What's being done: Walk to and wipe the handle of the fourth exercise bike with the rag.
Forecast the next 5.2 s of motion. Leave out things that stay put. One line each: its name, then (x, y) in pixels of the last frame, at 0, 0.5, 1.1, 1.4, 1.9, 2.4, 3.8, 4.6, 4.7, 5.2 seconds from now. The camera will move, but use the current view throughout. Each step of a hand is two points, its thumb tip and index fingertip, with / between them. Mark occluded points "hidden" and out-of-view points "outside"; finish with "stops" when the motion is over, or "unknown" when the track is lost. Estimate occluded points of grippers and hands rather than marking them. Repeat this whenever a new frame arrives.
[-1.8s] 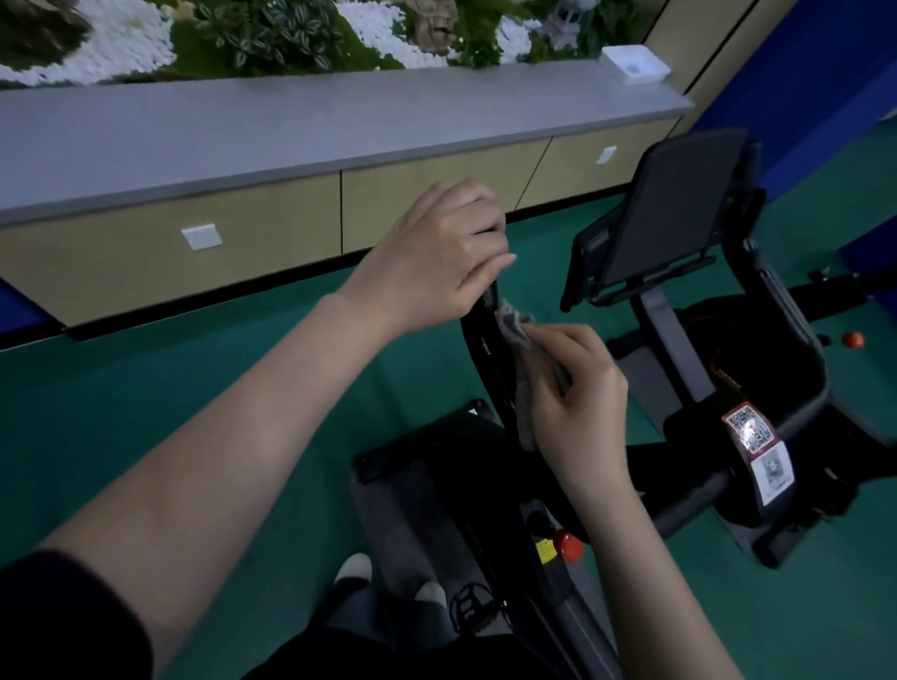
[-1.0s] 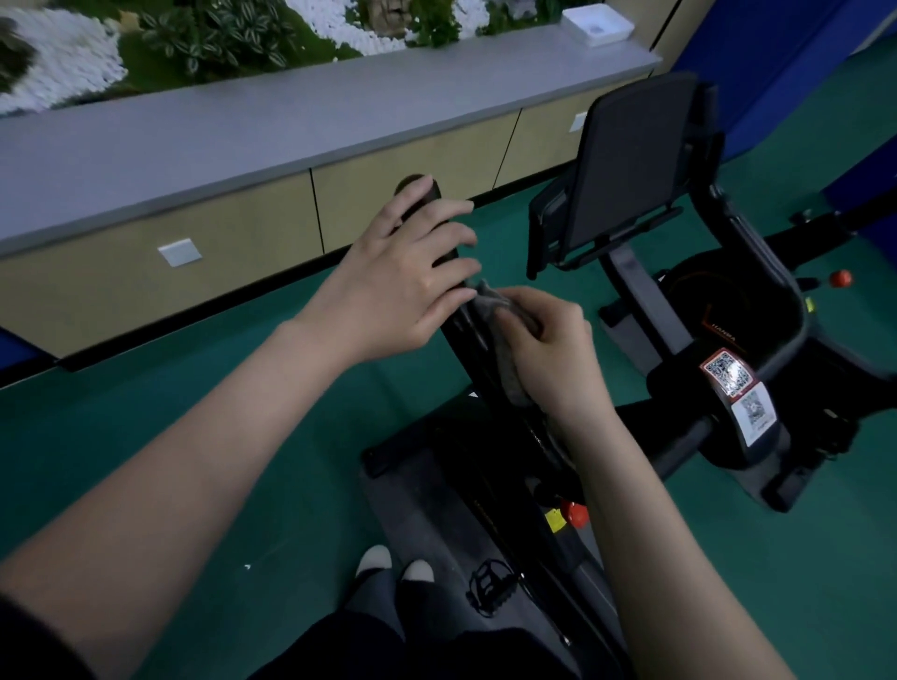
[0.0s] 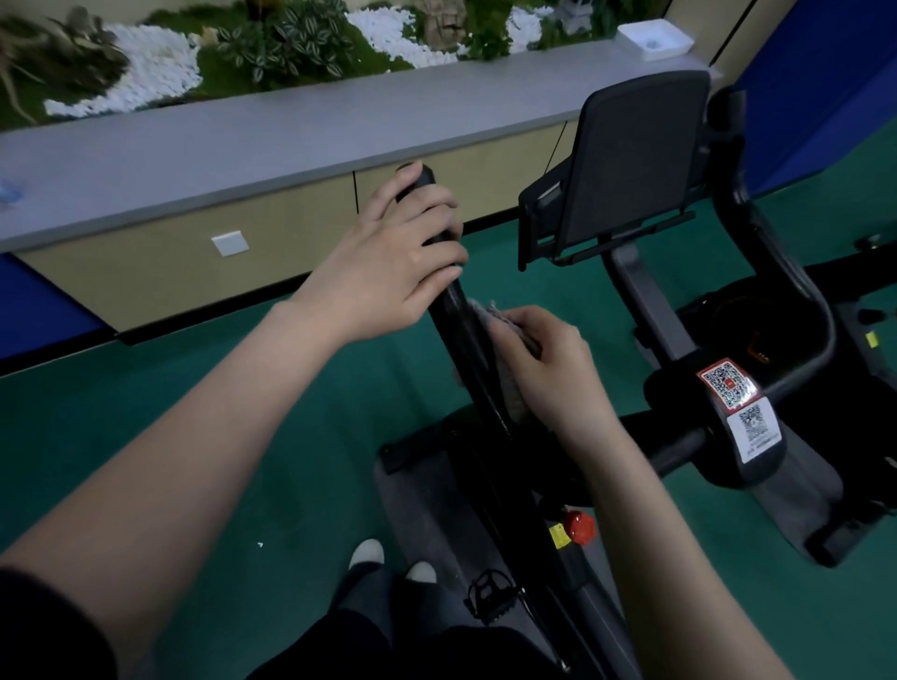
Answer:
gray cleaning rag: (505, 348) (506, 374) (527, 416) (443, 373) (446, 362) (482, 361) (417, 355) (434, 412) (460, 440) (532, 516)
left hand: (458, 259)/(453, 251) (456, 255)/(453, 249) (454, 257)/(444, 257) (449, 253)/(446, 255) (442, 247)/(451, 247) (448, 244)/(446, 248) (445, 244)/(446, 247) (486, 337)/(492, 326) (485, 336)/(491, 327) (486, 335)/(487, 332)
right hand: (493, 323)/(489, 329) (506, 349)/(499, 354) (501, 432)/(529, 415) (436, 372)/(464, 384) (444, 363)/(462, 366) (462, 369)/(482, 355) (420, 341)/(446, 337) (442, 390)/(464, 379) (462, 422)/(490, 416) (530, 519)/(567, 532)

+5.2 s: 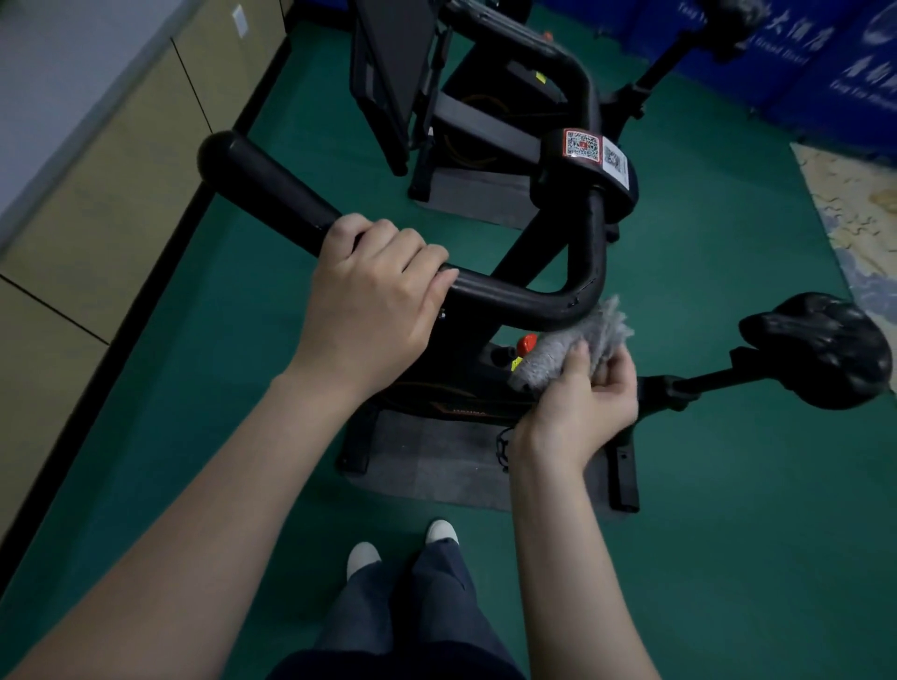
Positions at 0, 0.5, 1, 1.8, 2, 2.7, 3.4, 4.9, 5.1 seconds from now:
gray cleaning rag: (575, 345) (584, 296) (477, 260) (552, 285) (557, 262) (578, 261) (590, 215) (612, 222) (602, 264)
left hand: (442, 251)/(423, 254) (440, 251)/(423, 256) (440, 252)/(421, 254) (444, 255)/(424, 255) (485, 259)/(458, 254) (516, 280)/(495, 281) (540, 272)/(512, 276) (544, 276)/(515, 289) (543, 274)/(513, 291)
right hand: (579, 347)/(601, 330) (587, 305)/(594, 279) (487, 265)/(472, 250) (547, 266)/(531, 268) (577, 249)/(553, 250) (565, 249)/(540, 263) (605, 224)/(589, 216) (617, 234)/(617, 220) (597, 270)/(599, 254)

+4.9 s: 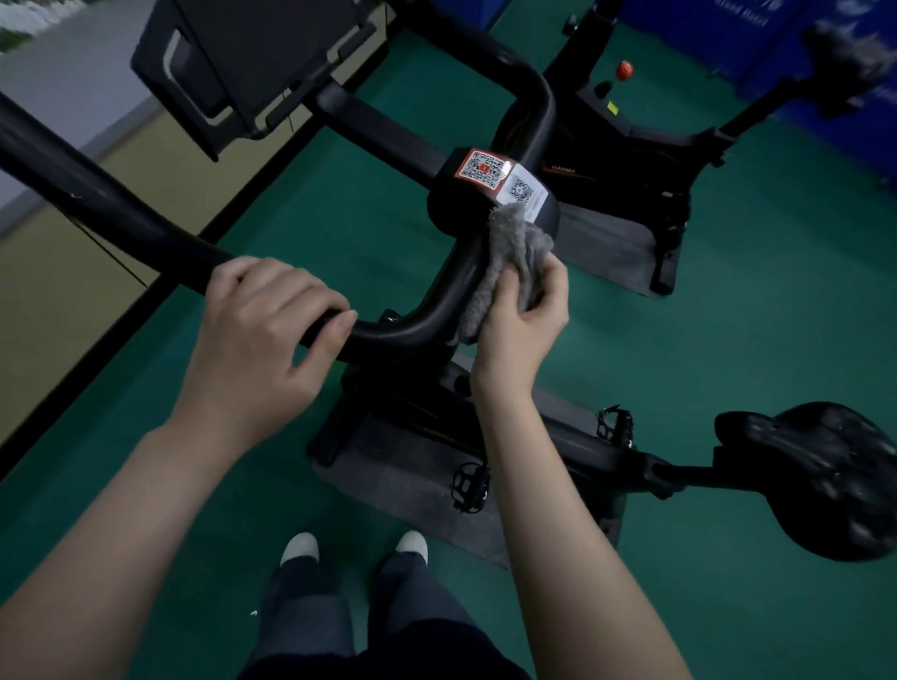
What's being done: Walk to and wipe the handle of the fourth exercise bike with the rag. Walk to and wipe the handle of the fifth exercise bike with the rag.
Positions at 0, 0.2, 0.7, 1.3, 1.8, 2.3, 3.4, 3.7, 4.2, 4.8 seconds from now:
gray cleaning rag: (509, 262) (487, 306) (437, 356) (382, 387) (474, 329) (487, 306) (425, 491) (467, 523) (322, 631) outside
left hand: (346, 302)/(336, 310) (342, 299)/(333, 312) (346, 299)/(336, 311) (344, 299)/(336, 310) (344, 299)/(336, 310) (344, 302)/(335, 310) (277, 493)/(294, 418) (295, 545)/(287, 462) outside outside
right hand: (509, 276)/(518, 261) (478, 312)/(486, 295) (430, 341)/(431, 317) (377, 369)/(377, 337) (465, 322)/(470, 299) (488, 316)/(482, 301) (435, 486)/(426, 482) (476, 509)/(471, 518) (319, 614)/(301, 625) outside

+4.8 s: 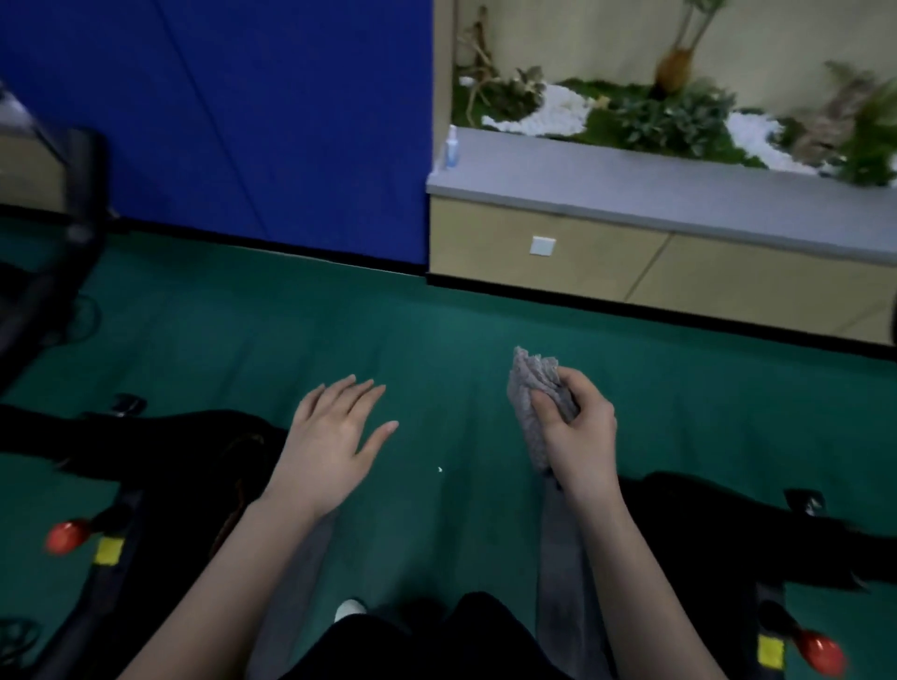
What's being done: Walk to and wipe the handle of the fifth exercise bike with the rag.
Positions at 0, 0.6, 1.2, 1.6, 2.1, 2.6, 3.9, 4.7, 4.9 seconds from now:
gray cleaning rag: (537, 395) (274, 390) (158, 415) (89, 436) (34, 465) outside outside outside outside
left hand: (396, 421)/(381, 384) (167, 461)/(161, 419) outside/(5, 501) outside outside outside outside stops
right hand: (534, 392)/(536, 372) (278, 386)/(260, 372) (146, 412)/(151, 389) (84, 434)/(63, 416) (23, 464)/(15, 447) outside outside outside outside

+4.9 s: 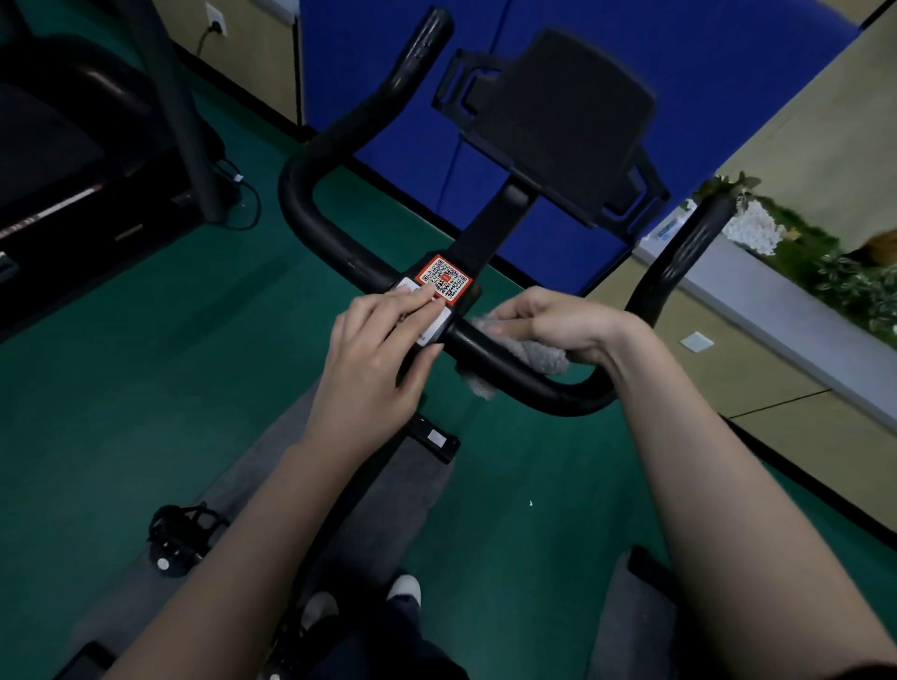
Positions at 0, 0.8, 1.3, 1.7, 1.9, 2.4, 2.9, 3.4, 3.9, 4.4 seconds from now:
gray cleaning rag: (513, 352) (491, 349) (452, 407) (448, 403) (457, 406) (473, 418) (586, 431) (597, 393) (624, 403) (519, 336)
left hand: (434, 340)/(434, 300) (432, 338)/(433, 299) (428, 346)/(435, 301) (409, 349)/(432, 308) (414, 345)/(432, 310) (488, 362)/(484, 322) (489, 370)/(478, 329) (489, 370)/(480, 330) (487, 371)/(480, 330) (483, 365)/(473, 321)
right hand: (489, 333)/(488, 347) (491, 360)/(489, 344) (459, 392)/(469, 378) (452, 390)/(458, 372) (459, 389)/(465, 373) (475, 396)/(471, 381) (591, 430)/(616, 416) (585, 424)/(579, 392) (613, 445)/(602, 403) (513, 366)/(487, 341)

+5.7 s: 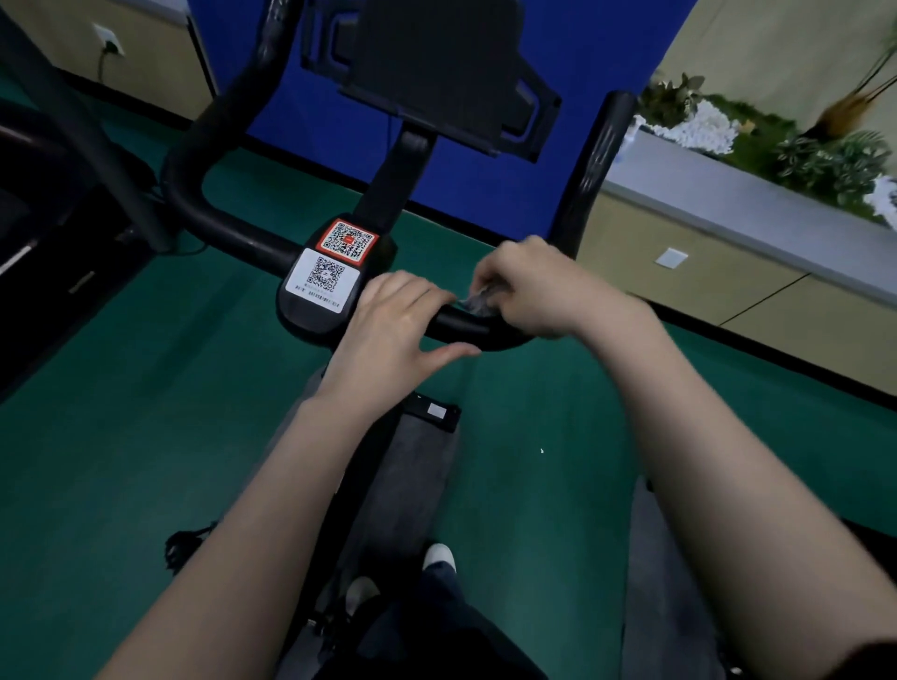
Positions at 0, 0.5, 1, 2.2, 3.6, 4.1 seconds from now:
gray cleaning rag: (484, 300) (500, 303) (561, 323) (461, 375) (529, 266) (513, 290)
left hand: (473, 350)/(444, 305) (477, 350)/(446, 309) (482, 342)/(451, 310) (492, 322)/(465, 301) (507, 315)/(466, 317) (515, 317)/(473, 318)
right hand: (493, 289)/(471, 298) (515, 301)/(486, 311) (567, 330)/(580, 314) (459, 359)/(461, 334) (533, 265)/(521, 253) (507, 286)/(495, 289)

